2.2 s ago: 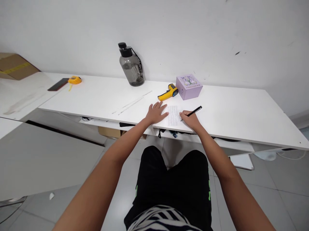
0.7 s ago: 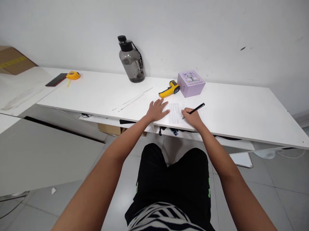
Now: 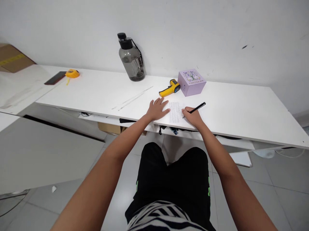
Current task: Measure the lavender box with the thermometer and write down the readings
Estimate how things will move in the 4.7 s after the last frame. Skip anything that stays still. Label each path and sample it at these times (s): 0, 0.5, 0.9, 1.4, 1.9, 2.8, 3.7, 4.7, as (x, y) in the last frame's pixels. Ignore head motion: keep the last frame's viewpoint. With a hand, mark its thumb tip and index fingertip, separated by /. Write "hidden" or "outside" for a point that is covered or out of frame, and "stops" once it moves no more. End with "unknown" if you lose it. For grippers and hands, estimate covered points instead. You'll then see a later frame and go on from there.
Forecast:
yellow infrared thermometer: (171, 89) (171, 89) (171, 89) (171, 89) (172, 85) (164, 74) (172, 81) (173, 84)
lavender box: (192, 82) (192, 82) (192, 82) (192, 82) (188, 79) (196, 77) (193, 68) (192, 70)
black pen: (195, 110) (196, 110) (200, 112) (180, 107) (177, 109) stops
left hand: (170, 109)/(168, 101) (170, 109)/(167, 102) (170, 109)/(167, 101) (168, 109)/(166, 102) (176, 90)/(171, 84) (167, 78)/(166, 76) (174, 79)/(176, 79) (176, 80)/(177, 83)
right hand: (182, 110)/(189, 115) (184, 107)/(187, 114) (190, 101)/(189, 107) (192, 108)/(188, 100) (185, 84)/(205, 77) (208, 77)/(210, 81) (198, 77)/(200, 79) (197, 77)/(199, 80)

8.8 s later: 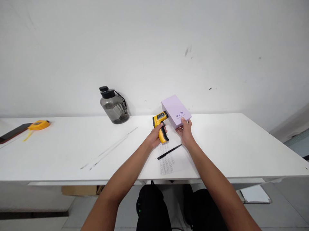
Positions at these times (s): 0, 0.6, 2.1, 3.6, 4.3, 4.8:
left hand: (164, 122)/(165, 125) (164, 122)/(165, 125) (164, 122)/(165, 126) (165, 122)/(166, 126) (163, 125)/(160, 121) (159, 126)/(155, 123)
right hand: (182, 117)/(185, 118) (183, 117)/(184, 119) (183, 117)/(184, 119) (183, 117)/(185, 119) (185, 116)/(189, 116) (175, 124)/(189, 114)

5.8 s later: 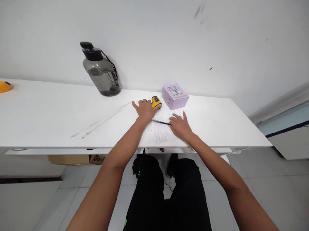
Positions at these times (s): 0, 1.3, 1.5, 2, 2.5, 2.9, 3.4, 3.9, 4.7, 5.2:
yellow infrared thermometer: (154, 103) (148, 106) stops
black pen: (162, 122) (179, 128) (179, 128) (180, 128) (180, 127) (180, 128) (180, 127) (180, 127) (184, 128) (183, 130)
left hand: (160, 104)/(152, 103) (173, 117)/(173, 113) (173, 116)/(173, 110) (172, 113)/(172, 110) (164, 108)/(164, 102) (158, 107)/(157, 99) (157, 108)/(157, 102) (157, 108)/(157, 101) (162, 110)/(156, 98) (161, 109)/(156, 99)
right hand: (170, 125)/(167, 125) (166, 129)/(172, 136) (165, 130)/(172, 136) (166, 129)/(174, 135) (166, 129)/(175, 134) (167, 128)/(176, 133) (167, 129)/(176, 133) (167, 129)/(176, 133) (170, 122)/(170, 127) (170, 122)/(171, 126)

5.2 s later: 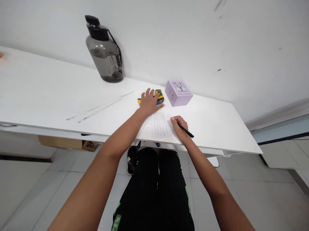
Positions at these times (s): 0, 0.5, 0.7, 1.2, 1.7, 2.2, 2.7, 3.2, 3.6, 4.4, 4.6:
yellow infrared thermometer: (153, 98) (157, 99) (156, 100) (158, 95) (165, 88) (176, 86) (173, 84) (171, 83) (169, 83) stops
lavender box: (179, 92) (179, 92) (179, 92) (179, 92) (179, 93) (189, 79) (186, 81) (182, 82) (180, 83) stops
black pen: (184, 130) (169, 125) (169, 123) stops
left hand: (164, 105)/(160, 95) (160, 106)/(152, 100) (158, 109)/(153, 100) (156, 104)/(152, 95) (161, 99)/(157, 90) (162, 90)/(167, 93) (158, 85)/(165, 91) (158, 86)/(165, 91) (157, 84)/(164, 90) stops
right hand: (172, 119)/(172, 124) (172, 123)/(173, 112) (172, 121)/(175, 112) (172, 99)/(188, 94) (176, 98)/(189, 94) (198, 91)/(187, 92) (192, 92)/(185, 91) (189, 93)/(182, 91) (187, 93)/(181, 92) stops

